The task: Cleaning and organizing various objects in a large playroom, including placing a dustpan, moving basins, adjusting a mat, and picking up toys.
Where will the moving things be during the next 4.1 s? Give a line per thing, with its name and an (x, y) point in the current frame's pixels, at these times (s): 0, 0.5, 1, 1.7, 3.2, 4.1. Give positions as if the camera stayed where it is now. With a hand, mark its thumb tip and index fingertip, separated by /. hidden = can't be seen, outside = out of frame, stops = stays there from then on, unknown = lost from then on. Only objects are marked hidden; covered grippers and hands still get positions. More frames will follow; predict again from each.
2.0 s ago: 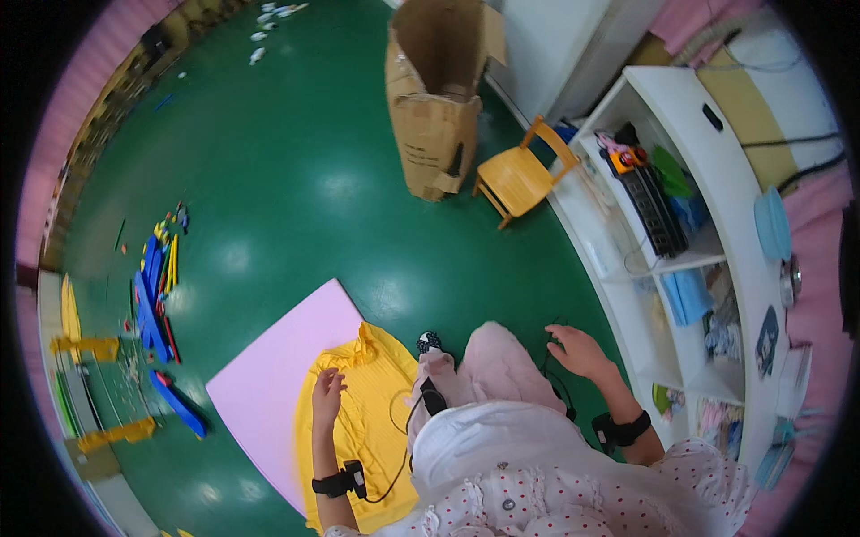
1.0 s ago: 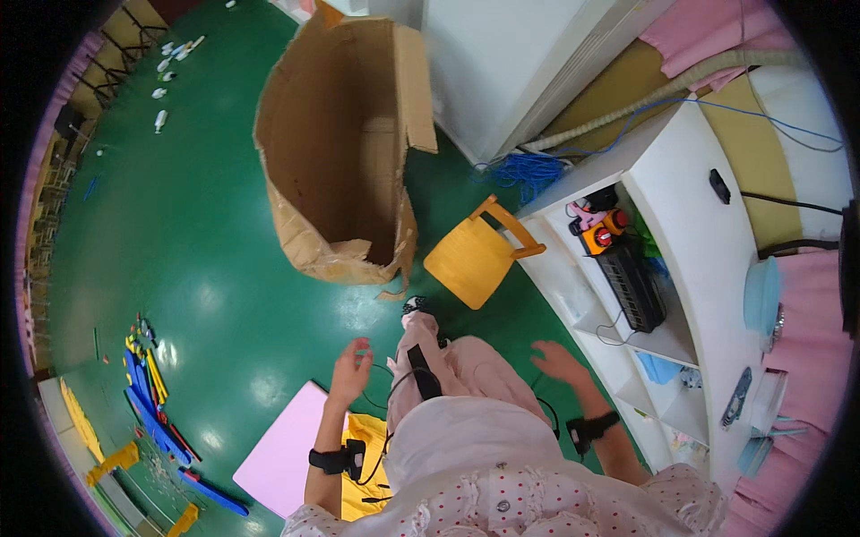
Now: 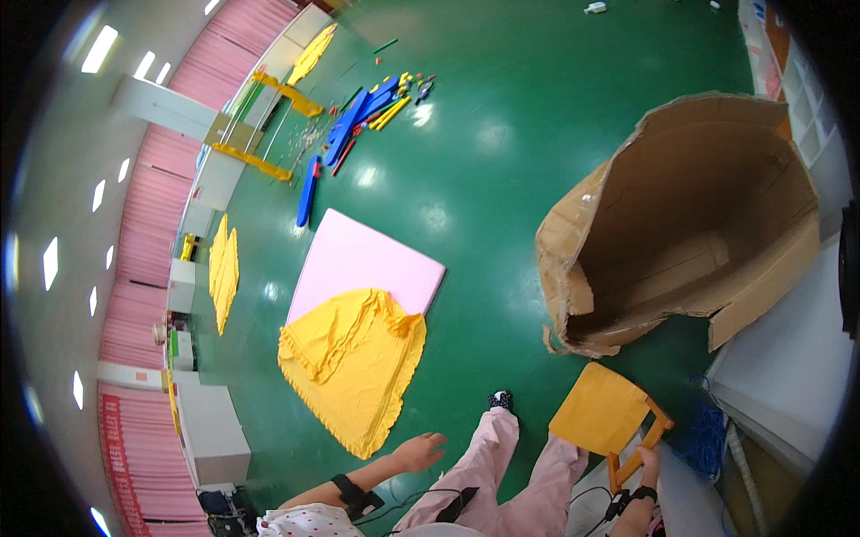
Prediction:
small wooden chair: (607, 415) (563, 406) (443, 387) (352, 250) (296, 132) (231, 194)
left hand: (439, 454)/(441, 441) (405, 472)/(407, 462) (338, 456)/(339, 450) (295, 409)/(291, 408) (249, 254)/(245, 258) (216, 282)/(214, 287)
right hand: (634, 445)/(640, 440) (581, 427)/(589, 419) (478, 392)/(480, 394) (354, 225)/(355, 222) (292, 116)/(294, 115) (225, 183)/(227, 183)

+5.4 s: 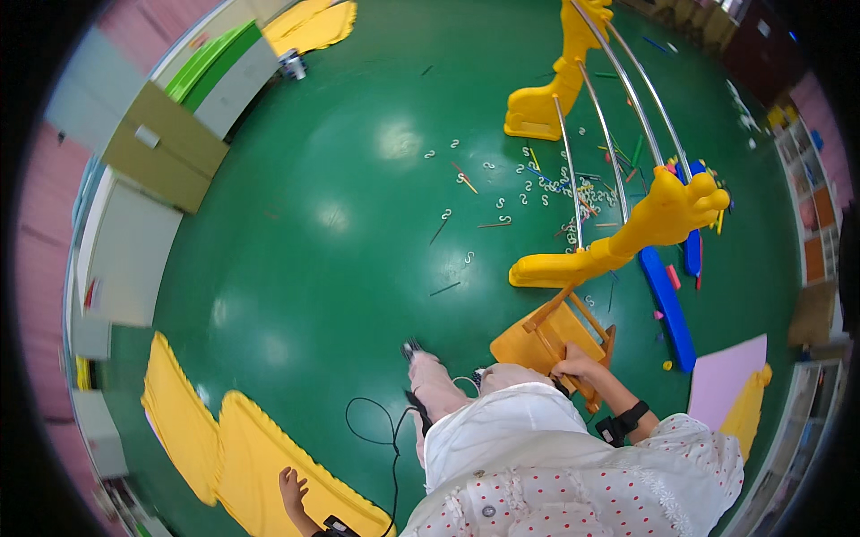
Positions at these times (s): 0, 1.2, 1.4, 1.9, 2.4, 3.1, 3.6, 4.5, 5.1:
small wooden chair: (554, 342) (464, 166) (471, 140) (482, 84) (459, 81) (454, 92) (476, 100) (499, 125) (483, 150)
left hand: (292, 469)/(289, 467) (349, 89)/(349, 90) (370, 77)/(371, 79) (407, 58)/(409, 59) (414, 52)/(416, 54) (400, 66)/(402, 68) (406, 65)/(407, 68) (390, 72)/(391, 74) (382, 72)/(384, 74)
right hand: (557, 373)/(559, 355) (433, 223)/(443, 236) (422, 194)/(438, 211) (422, 134)/(437, 151) (408, 137)/(417, 147) (423, 139)/(426, 152) (449, 151)/(459, 165) (455, 162)/(457, 168) (430, 176)/(430, 179)

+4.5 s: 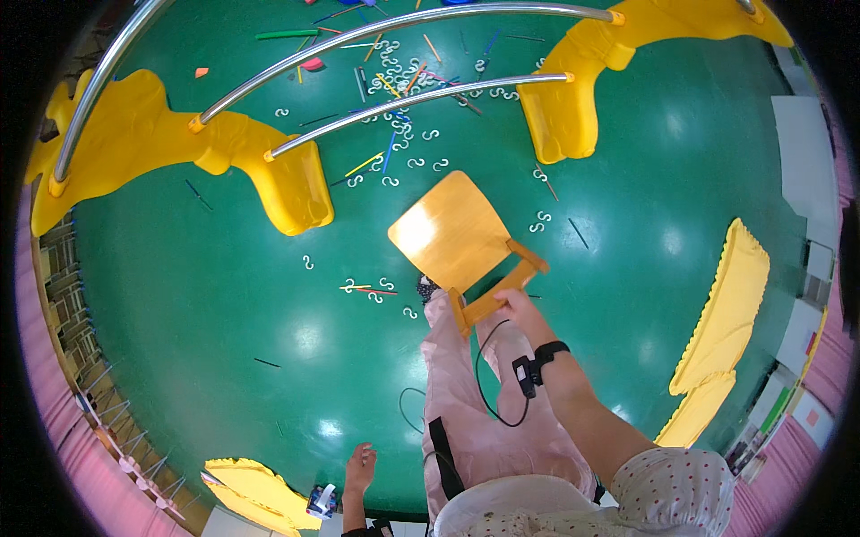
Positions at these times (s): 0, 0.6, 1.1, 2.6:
small wooden chair: (460, 242) (484, 255) (511, 276) (511, 276)
left hand: (372, 453)/(369, 446) (383, 465)/(378, 457) (323, 424)/(321, 414) (198, 269)/(200, 254)
right hand: (501, 291)/(500, 282) (503, 313)/(501, 311) (522, 318)/(519, 320) (742, 270)/(732, 244)

